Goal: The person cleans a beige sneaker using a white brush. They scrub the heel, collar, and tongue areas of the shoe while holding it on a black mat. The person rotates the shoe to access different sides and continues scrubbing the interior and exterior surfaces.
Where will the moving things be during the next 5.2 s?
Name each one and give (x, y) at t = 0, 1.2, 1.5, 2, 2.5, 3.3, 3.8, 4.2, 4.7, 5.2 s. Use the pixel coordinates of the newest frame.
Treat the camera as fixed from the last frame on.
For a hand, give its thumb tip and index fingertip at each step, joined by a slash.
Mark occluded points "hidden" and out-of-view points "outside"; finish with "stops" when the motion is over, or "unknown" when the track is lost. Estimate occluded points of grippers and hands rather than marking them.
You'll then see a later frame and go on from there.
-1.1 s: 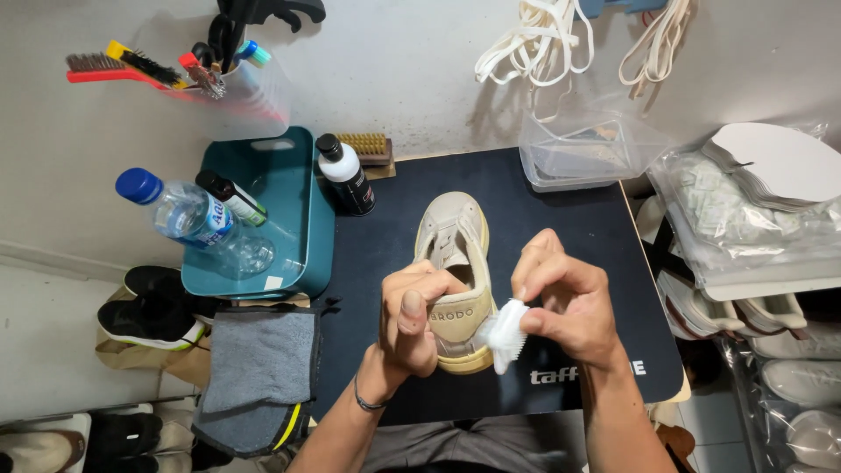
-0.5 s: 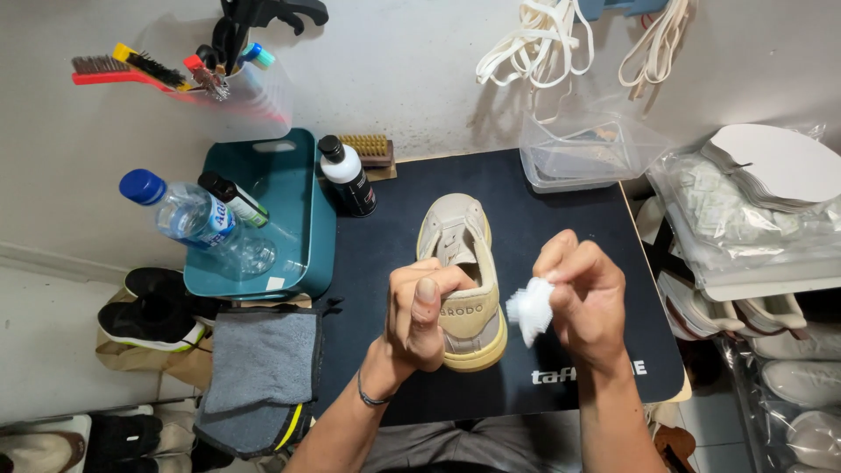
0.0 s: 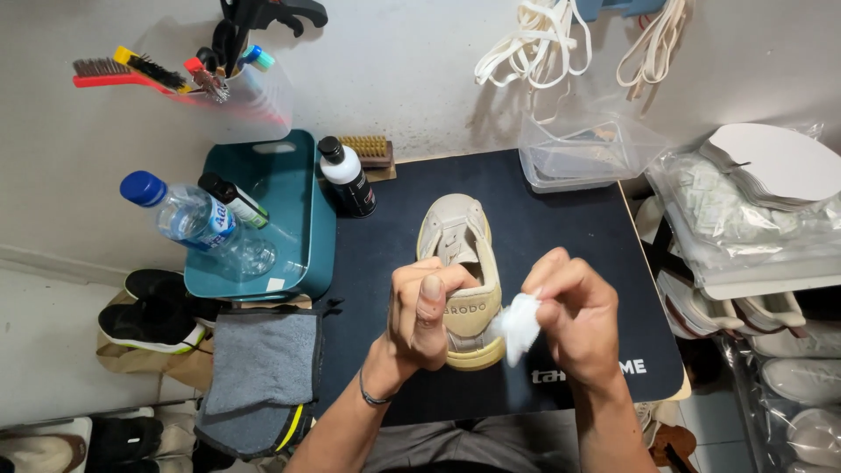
beige sneaker: (460, 273) (469, 276) (470, 276) (470, 275) (470, 274) (477, 277) (488, 284) (513, 280) (543, 274) (553, 270)
white brush with black handle: (523, 323) (513, 331) (505, 352) (528, 307) (533, 291) (550, 324) (574, 328) (567, 359) (631, 330) (621, 338)
left hand: (438, 284)/(473, 313) (460, 298)/(488, 321) (456, 295)/(482, 318) (450, 288)/(483, 317) (445, 286)/(481, 315) (475, 290)/(498, 318) (476, 308)/(526, 337) (519, 300)/(526, 345) (584, 288)/(544, 321) (591, 266)/(558, 319)
right hand: (541, 310)/(542, 303) (522, 326)/(539, 328) (511, 344)/(527, 336) (545, 294)/(545, 305) (547, 279)/(549, 294) (573, 318)/(571, 326) (582, 317)/(594, 330) (564, 349)/(584, 356) (643, 325)/(655, 334) (614, 337)/(633, 344)

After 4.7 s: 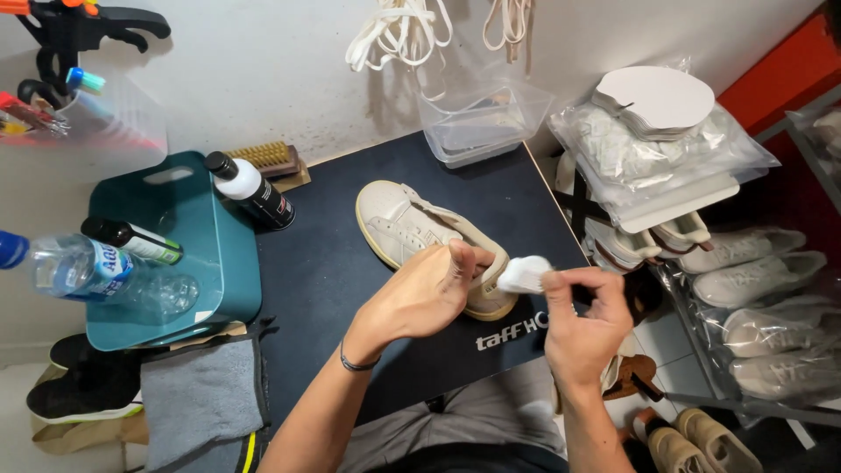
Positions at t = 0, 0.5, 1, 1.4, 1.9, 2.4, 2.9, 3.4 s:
beige sneaker: (435, 244) (443, 238) (442, 238) (417, 246) (388, 260) (404, 256) (405, 260) (403, 266)
white brush with black handle: (543, 279) (529, 288) (511, 309) (511, 299) (500, 248) (498, 222) (494, 228) (494, 228)
left hand: (464, 248)/(453, 289) (465, 226)/(465, 284) (455, 230)/(460, 288) (400, 228)/(467, 289) (359, 279)/(423, 295) (478, 324)/(455, 313) (433, 331)/(385, 256) (410, 323)/(381, 261)
right hand: (552, 272)/(564, 278) (523, 289)/(543, 291) (513, 299)/(527, 299) (518, 285)/(520, 281) (513, 239)/(509, 239) (511, 236)/(500, 226) (439, 333)/(458, 269) (453, 326)/(446, 295)

